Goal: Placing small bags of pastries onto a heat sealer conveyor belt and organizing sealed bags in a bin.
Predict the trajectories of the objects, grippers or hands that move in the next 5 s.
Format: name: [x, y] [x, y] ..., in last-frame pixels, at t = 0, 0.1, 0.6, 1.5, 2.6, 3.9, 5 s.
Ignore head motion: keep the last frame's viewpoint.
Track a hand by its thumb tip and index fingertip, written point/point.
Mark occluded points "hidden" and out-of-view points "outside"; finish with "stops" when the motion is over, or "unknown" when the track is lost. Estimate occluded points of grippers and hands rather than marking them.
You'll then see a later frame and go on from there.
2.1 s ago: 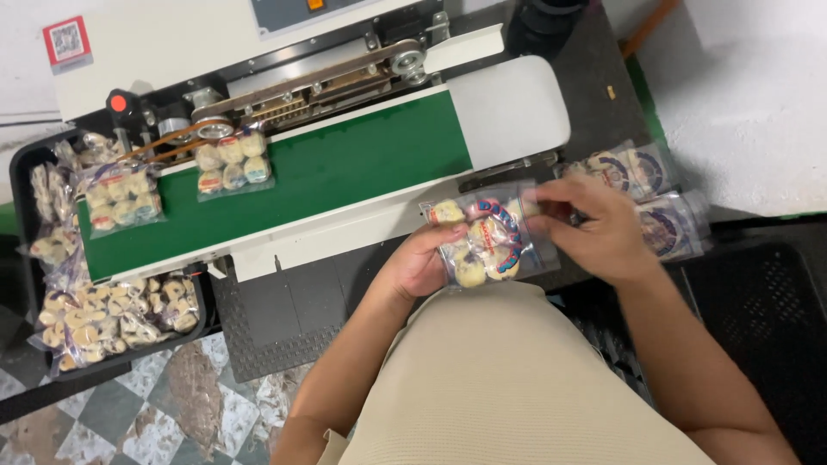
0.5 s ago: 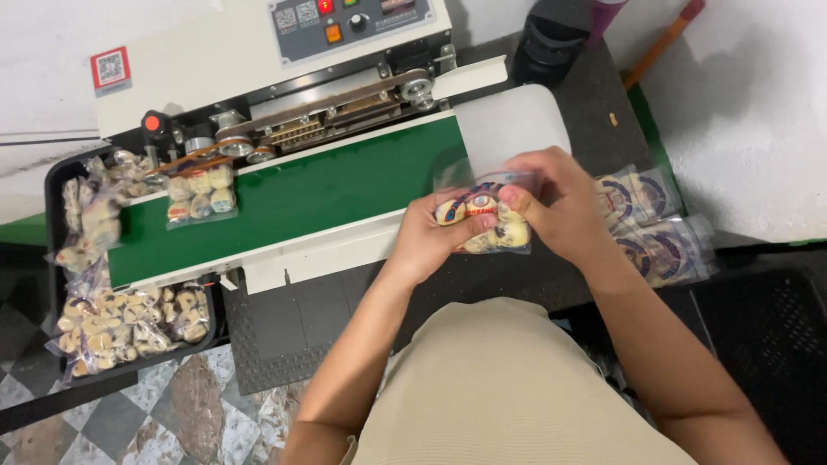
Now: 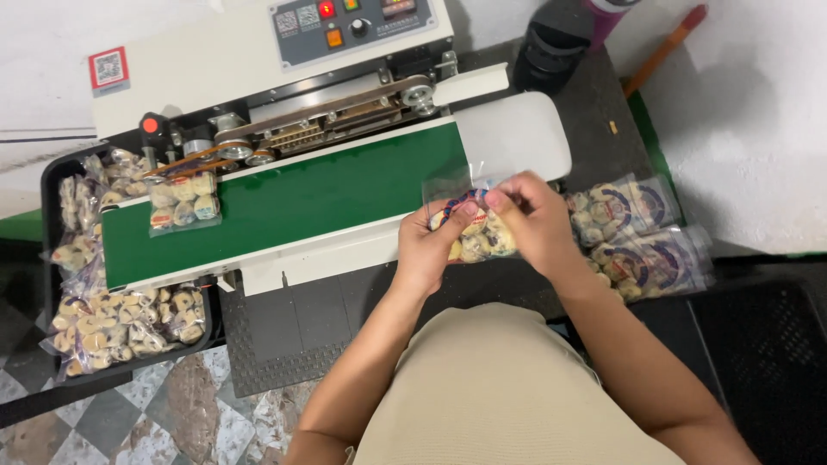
clear bag of pastries: [473, 222] [469, 217] [457, 178] [473, 85] [329, 149] stops
clear bag of pastries: [649, 266] [649, 266] [649, 266] [649, 266] [636, 268] [479, 235] [498, 173]
left hand: [471, 201]/[464, 201] [462, 196]/[459, 195] [432, 181]/[429, 169] [433, 121]/[419, 122] [383, 176]/[381, 175] [444, 214]/[449, 215] [462, 172]/[458, 162]
right hand: [489, 194]/[498, 202] [497, 186]/[501, 198] [503, 161]/[497, 159] [509, 74]/[509, 79] [656, 279]/[687, 261] [486, 225]/[496, 216] [520, 161]/[525, 153]

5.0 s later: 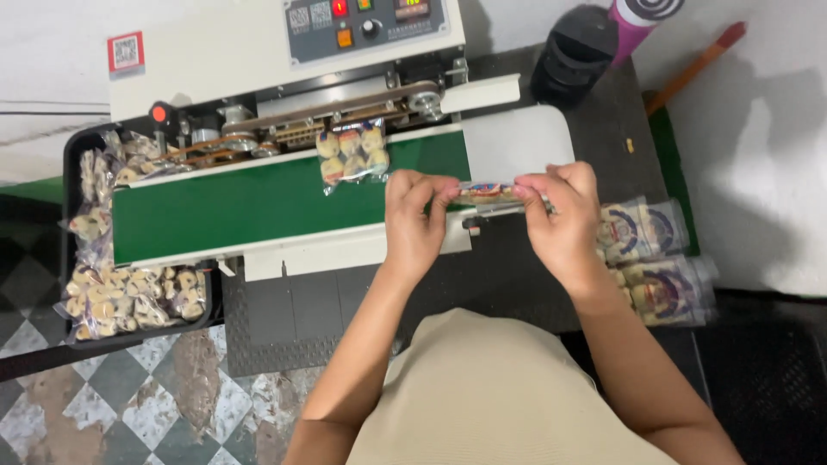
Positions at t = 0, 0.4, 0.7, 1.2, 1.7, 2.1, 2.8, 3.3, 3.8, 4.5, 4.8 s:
clear bag of pastries: [491, 195] [477, 125] [439, 102] [323, 152] stops
clear bag of pastries: [640, 230] [640, 230] [640, 230] [640, 230] [613, 233] [619, 245] [503, 296] [479, 265] [450, 194] [480, 110] [454, 112]
left hand: [456, 190]/[453, 180] [448, 128]/[435, 131] [405, 148]/[400, 143] [393, 173]/[392, 174] [382, 182]/[380, 182] [451, 252]/[464, 249] [486, 240]/[486, 239] [442, 214]/[430, 210] [417, 189]/[421, 171] [445, 117]/[433, 121] [409, 159]/[410, 158]
right hand: [515, 185]/[521, 178] [527, 100]/[526, 108] [486, 87]/[489, 89] [605, 156]/[612, 159] [623, 233]/[636, 232] [631, 243]/[641, 236] [505, 257]/[521, 251] [522, 209]/[536, 215] [485, 178]/[485, 157] [521, 81]/[524, 87] [492, 81]/[497, 86]

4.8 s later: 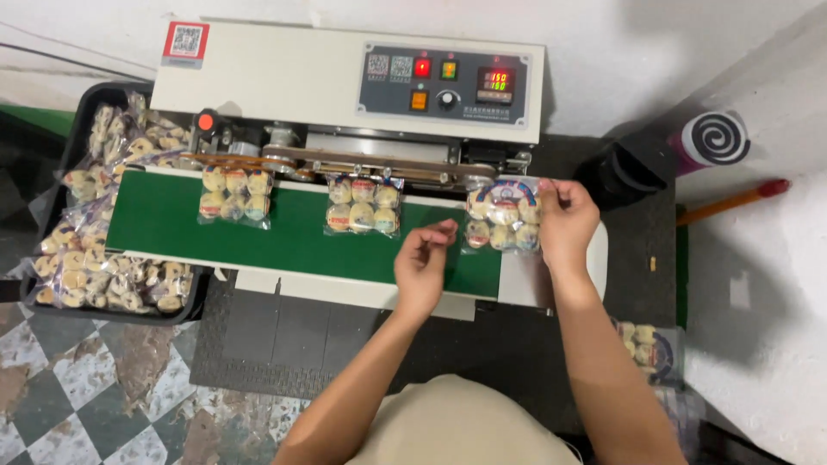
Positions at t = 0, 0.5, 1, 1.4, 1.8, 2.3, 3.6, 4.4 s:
clear bag of pastries: [504, 214] [470, 233] stops
clear bag of pastries: hidden hidden [651, 437] [633, 463] [537, 411] [468, 377] [412, 206] [412, 206]
clear bag of pastries: hidden hidden hidden hidden [659, 449] [659, 449] hidden [642, 410]
left hand: [442, 237]/[444, 239] [423, 242]/[421, 244] [396, 247]/[393, 245] [540, 391]/[538, 352] [493, 325]/[483, 325] [441, 329]/[449, 309] [403, 263]/[402, 260] [391, 274]/[388, 271]
right hand: [543, 181]/[546, 186] [634, 312]/[640, 316] [635, 428]/[651, 429] [627, 406]/[638, 411] [580, 345]/[590, 350] [515, 324]/[522, 304] [596, 229]/[600, 232] [648, 415]/[664, 419]

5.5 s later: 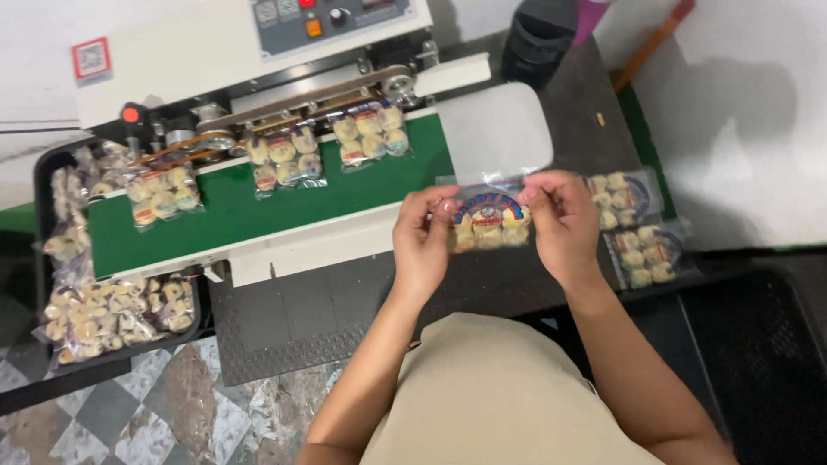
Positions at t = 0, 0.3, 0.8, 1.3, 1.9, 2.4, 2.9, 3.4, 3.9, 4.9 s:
clear bag of pastries: [490, 216] [465, 170] [459, 79] [321, 142] stops
clear bag of pastries: [649, 256] [649, 256] [649, 256] [649, 256] [646, 258] [613, 283] [468, 267] [431, 223] [468, 152] [387, 129]
left hand: [448, 201]/[450, 191] [439, 184]/[437, 174] [424, 109]/[409, 111] [389, 172]/[394, 171] [373, 181]/[379, 178] [482, 262]/[488, 238] [438, 240]/[454, 246] [402, 220]/[407, 199] [436, 143]/[427, 142] [372, 172]/[369, 171]
right hand: [526, 187]/[532, 186] [499, 171]/[500, 162] [501, 74]/[501, 79] [476, 73]/[481, 72] [658, 246]/[671, 251] [608, 287]/[619, 290] [521, 240]/[527, 236] [481, 200]/[477, 187] [498, 124]/[503, 124] [551, 98]/[555, 104]

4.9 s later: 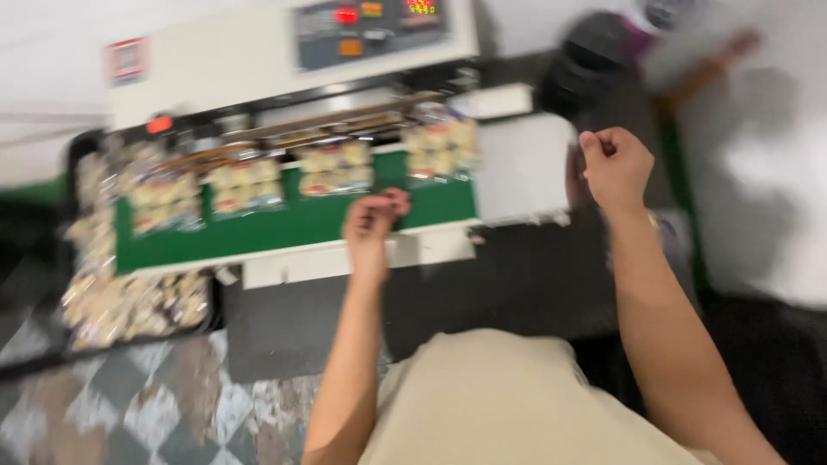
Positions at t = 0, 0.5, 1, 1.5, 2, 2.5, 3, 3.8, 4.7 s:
clear bag of pastries: [672, 239] [639, 241] [654, 260] [516, 318] [485, 279] [476, 215] [494, 184] [438, 148] [438, 148]
left hand: [394, 203]/[391, 203] [387, 215]/[384, 216] [431, 257]/[437, 260] [512, 299]/[509, 294] [440, 260]/[423, 273] [444, 229]/[437, 209] [456, 152]/[444, 157] [386, 274]/[389, 274] outside
right hand: [588, 139]/[591, 145] [671, 257]/[683, 256] [676, 269]/[683, 270] [552, 307]/[566, 257] [517, 251]/[526, 249] [504, 221]/[510, 198] [529, 131]/[534, 139] [493, 98]/[494, 102] [464, 249]/[457, 256]

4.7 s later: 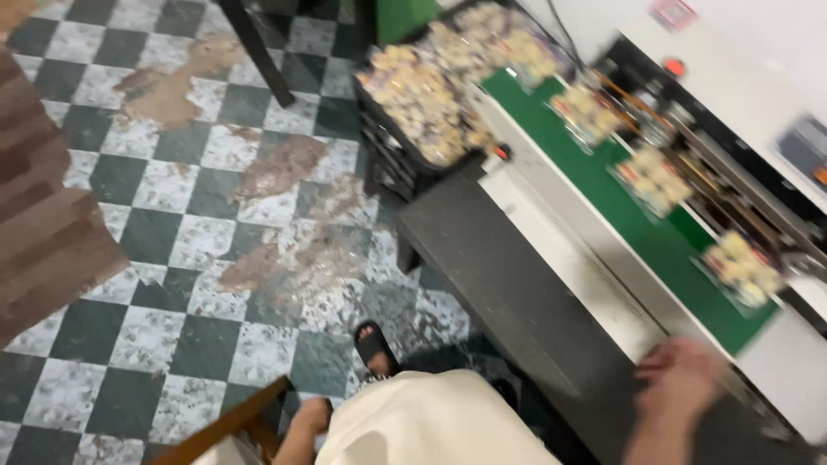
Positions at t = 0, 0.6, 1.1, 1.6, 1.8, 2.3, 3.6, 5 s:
clear bag of pastries: [526, 56] [526, 56] [526, 56] [526, 56] [526, 56] [509, 61] [524, 47] [535, 6]
clear bag of pastries: [585, 112] [585, 112] [585, 112] [585, 112] [585, 112] [585, 112] [585, 112] [515, 35]
black plastic bin of pastry bags: [452, 84] [452, 84] [464, 76] [469, 88] [459, 89] stops
left hand: [334, 407]/[330, 407] [276, 300]/[278, 313] [239, 272]/[239, 287] [261, 122]/[261, 129] [280, 134]/[280, 141] [258, 45]/[258, 55] outside outside
right hand: [679, 345]/[657, 341] [427, 160]/[447, 159] [481, 125]/[493, 135] [492, 144]/[505, 148] [457, 121]/[463, 121] [473, 12]/[496, 62] [500, 22]/[524, 41] [487, 41]/[506, 33]

